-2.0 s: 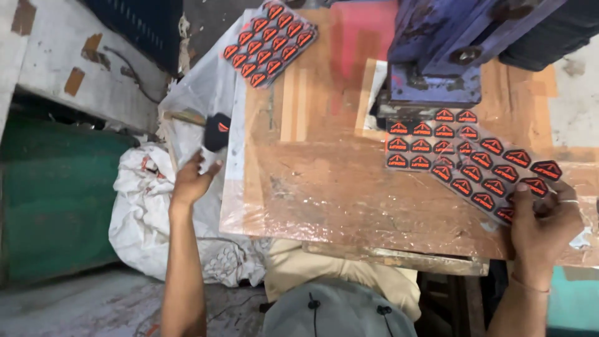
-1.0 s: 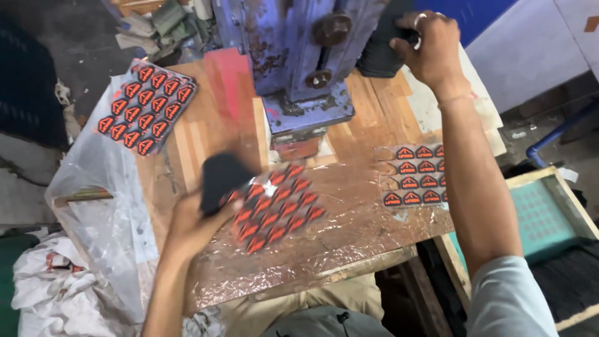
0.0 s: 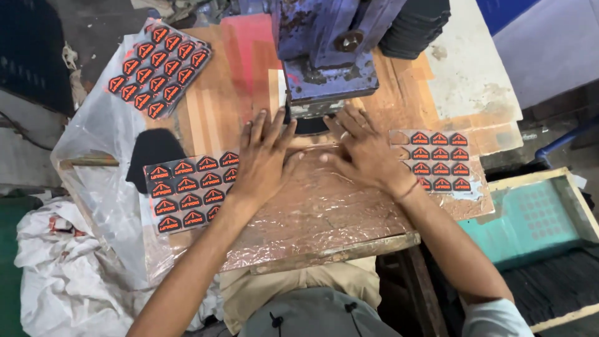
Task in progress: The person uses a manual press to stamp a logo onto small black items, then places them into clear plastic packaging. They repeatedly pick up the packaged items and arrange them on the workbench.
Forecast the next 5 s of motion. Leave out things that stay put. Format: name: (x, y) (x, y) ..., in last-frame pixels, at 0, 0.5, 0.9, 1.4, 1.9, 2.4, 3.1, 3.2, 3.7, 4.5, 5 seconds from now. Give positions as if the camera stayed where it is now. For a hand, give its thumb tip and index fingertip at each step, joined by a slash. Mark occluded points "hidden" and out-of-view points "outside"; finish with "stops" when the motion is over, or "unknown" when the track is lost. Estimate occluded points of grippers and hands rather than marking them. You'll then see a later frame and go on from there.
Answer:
clear sheet of orange logos: (194, 192) (194, 192) (194, 192) (194, 192) (194, 192) (194, 192) (244, 238) (299, 218) (298, 301) (398, 176) (433, 164)
clear sheet of orange logos: (431, 162) (431, 162) (469, 188) (340, 104) (353, 94) (358, 93) (359, 100) stops
black fabric piece: (154, 157) (154, 157) (154, 157) (154, 157) (154, 157) (154, 157) (199, 224) (254, 196) (282, 164) hidden hidden
left hand: (301, 156)/(292, 121) (305, 156)/(296, 125) (304, 160)/(295, 128) (304, 161)/(295, 127) (304, 160)/(297, 127) (304, 160)/(298, 126) (213, 231)/(207, 205) (262, 209)/(258, 193) (285, 158)/(275, 158) (141, 173)/(104, 155) (316, 120)/(294, 68)
right hand: (324, 160)/(328, 118) (364, 166)/(389, 142) (488, 197)/(494, 191) (359, 98)/(359, 97) (362, 96)/(364, 81) (364, 96)/(365, 80) (336, 206)/(342, 167) (320, 203)/(323, 170) (326, 291)/(315, 289) (432, 157)/(439, 142) (455, 82)/(479, 58)

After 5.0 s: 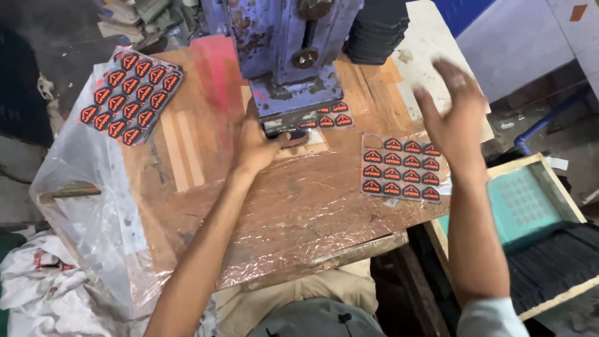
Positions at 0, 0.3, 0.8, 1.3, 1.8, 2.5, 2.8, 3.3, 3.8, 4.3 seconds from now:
clear sheet of orange logos: (402, 169) (402, 169) (402, 169) (402, 169) (396, 163) (316, 136) (316, 130) stops
clear sheet of orange logos: (326, 116) (271, 160) (188, 189) (178, 186) (178, 186) (178, 186) (178, 186) (178, 186) (160, 203) (293, 194)
black fabric piece: (288, 138) (240, 173) (152, 213) (139, 210) (139, 210) (139, 210) (139, 210) (139, 210) (120, 222) (259, 201)
black fabric piece: hidden (375, 11) (316, 186) (287, 136) (289, 134) (287, 136) stops
left hand: (289, 135)/(262, 88) (255, 197)/(232, 141) (166, 214)/(126, 193) (283, 169)/(269, 136) (284, 174)/(271, 140) (278, 174)/(271, 142) (279, 172)/(274, 142) (278, 173)/(275, 141) (139, 229)/(111, 220) (246, 225)/(210, 182)
right hand: (415, 89)/(433, 66) (378, 37)/(384, 12) (332, 245)/(328, 205) (305, 171)/(303, 132) (367, 172)/(385, 148) (338, 131)/(343, 118) (336, 123)/(340, 112) (334, 123)/(338, 109) (364, 177)/(369, 151) (302, 209)/(296, 192)

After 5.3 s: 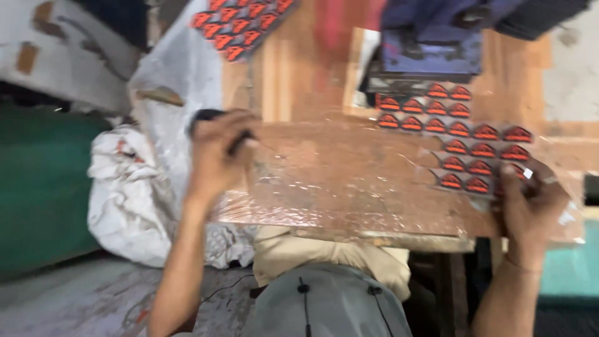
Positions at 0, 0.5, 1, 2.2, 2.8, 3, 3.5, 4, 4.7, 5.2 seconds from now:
clear sheet of orange logos: (424, 106) (424, 106) (404, 115) (257, 129) (257, 129) (257, 129) (257, 129) (257, 129) (243, 145) (394, 146)
clear sheet of orange logos: (475, 161) (502, 166) (520, 168) (520, 168) (562, 214) (412, 145) (413, 114) (419, 110) (425, 106) (425, 106)
black fabric piece: (220, 129) (205, 152) stops
black fabric piece: (384, 99) (384, 99) (359, 79) (224, 98) (224, 98) (224, 98) (224, 98) (224, 98) (197, 123) (361, 140)
black fabric piece: hidden hidden outside (400, 93) stops
left hand: (251, 144)/(256, 124) (366, 87)/(344, 39) (373, 108)/(371, 57) (375, 136)/(375, 95) (372, 137)/(373, 98) (368, 139)/(373, 97) (360, 129)/(375, 95) (362, 128)/(378, 96) (218, 144)/(195, 135) (359, 113)/(353, 88)
right hand: (504, 170)/(510, 165) (534, 174)/(545, 165) (560, 18)/outside (403, 139)/(414, 101) (587, 225)/(593, 218) (456, 159)/(453, 145) (443, 119)/(461, 88) (448, 114)/(461, 86) (436, 183)/(447, 156) (421, 146)/(421, 131)

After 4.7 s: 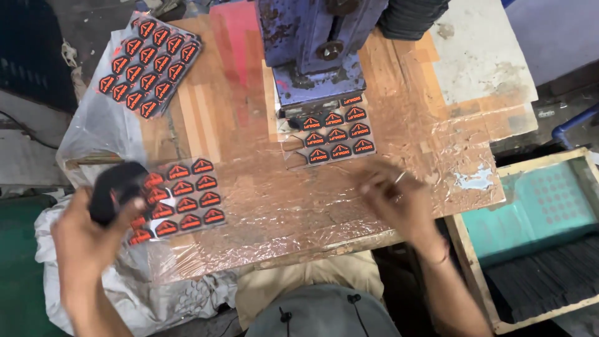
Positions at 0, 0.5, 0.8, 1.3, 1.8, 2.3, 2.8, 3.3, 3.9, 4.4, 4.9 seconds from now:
clear sheet of orange logos: (174, 200) (307, 171) (317, 269) (401, 162) (401, 165) (437, 150) (437, 150) (437, 150) (437, 150) (494, 175) (343, 103)
clear sheet of orange logos: (328, 131) (328, 131) (328, 131) (328, 131) (328, 131) (326, 134) (246, 184) (196, 177) stops
black fabric piece: (119, 191) (280, 170) (289, 178) (197, 184) hidden hidden hidden hidden hidden hidden hidden
black fabric piece: (305, 119) (305, 119) (305, 119) (305, 119) (305, 119) (298, 106) (218, 151) (181, 141) stops
black fabric piece: hidden hidden hidden hidden hidden hidden outside (308, 115) (309, 111) (310, 110) (303, 110)
left hand: (146, 207)/(119, 204) (269, 146)/(260, 122) (290, 148)/(290, 160) (226, 190)/(217, 170) (240, 116)/(215, 79) (306, 120)/(288, 70) (224, 182)/(223, 170) (253, 140)/(244, 107) (302, 148)/(291, 113) (300, 148)/(297, 116) (297, 150)/(296, 118)
right hand: (365, 189)/(367, 162) (340, 159)/(335, 146) (344, 252)/(341, 248) (428, 150)/(436, 141) (428, 148)/(439, 138) (437, 30)/outside (472, 20)/(479, 10) (318, 176)/(324, 126) (324, 144)/(327, 108) (513, 180)/(520, 176) (371, 110)/(372, 97)

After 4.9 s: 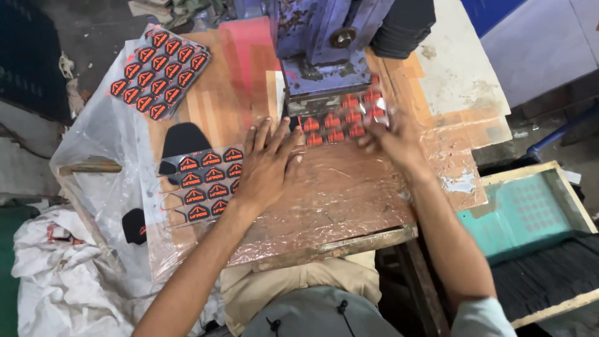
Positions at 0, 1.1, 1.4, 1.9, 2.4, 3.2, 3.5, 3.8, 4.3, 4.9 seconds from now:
clear sheet of orange logos: (341, 116) (338, 104) (340, 105) (341, 111) (341, 111) (341, 111) (341, 111) (341, 111) (280, 174) (201, 154)
clear sheet of orange logos: (201, 185) (201, 185) (201, 185) (222, 232) (280, 217) (388, 162) (394, 166) (426, 155) stops
black fabric piece: (185, 150) (185, 150) (185, 150) (171, 220) (283, 172) (144, 193) hidden hidden hidden hidden
black fabric piece: (304, 122) (305, 121) (305, 123) (305, 123) (305, 123) (305, 123) (305, 123) (305, 111) (238, 172) (151, 164)
black fabric piece: hidden hidden hidden hidden hidden hidden hidden hidden (413, 13) (317, 135)
left hand: (297, 159)/(297, 130) (298, 156)/(300, 128) (278, 160)/(270, 127) (198, 227)/(190, 208) (286, 163)/(275, 161) (116, 213)/(102, 212) (209, 144)/(184, 115) (320, 116)/(299, 69) (252, 185)/(245, 167) (259, 159)/(233, 117)
right hand: (365, 123)/(365, 112) (358, 108)/(358, 100) (366, 121)/(367, 104) (350, 204)/(348, 176) (299, 243)/(298, 237) (422, 149)/(431, 135) (434, 149)/(438, 140) (458, 133)/(472, 117) (415, 40)/(420, 21) (329, 194)/(331, 150)

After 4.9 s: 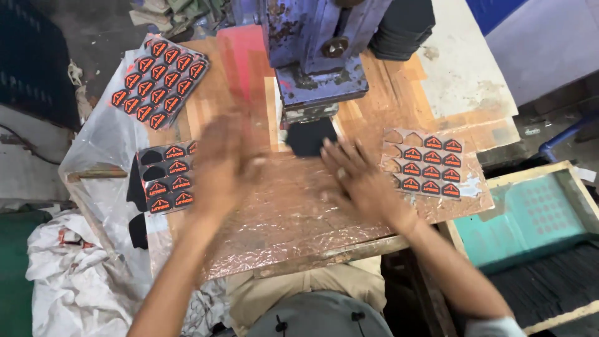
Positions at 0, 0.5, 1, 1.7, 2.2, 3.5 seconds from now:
clear sheet of orange logos: (173, 177) (173, 177) (173, 177) (173, 177) (173, 177) (176, 193)
clear sheet of orange logos: (423, 164) (423, 164) (430, 161) (322, 126) (322, 122) (328, 123)
black fabric piece: (143, 182) (143, 182) (143, 182) (143, 182) (143, 182) (126, 207)
black fabric piece: (311, 137) (309, 120) (308, 121) (304, 115) (304, 119) (307, 122)
left hand: (253, 161)/(225, 119) (304, 157)/(292, 120) (304, 162)/(293, 124) (294, 157)/(291, 128) (290, 152)/(292, 125) (151, 221)/(127, 218)
right hand: (323, 197)/(326, 152) (325, 151)/(325, 118) (428, 162)/(455, 151) (351, 125)/(348, 106) (349, 115)/(349, 100) (356, 190)/(362, 156)

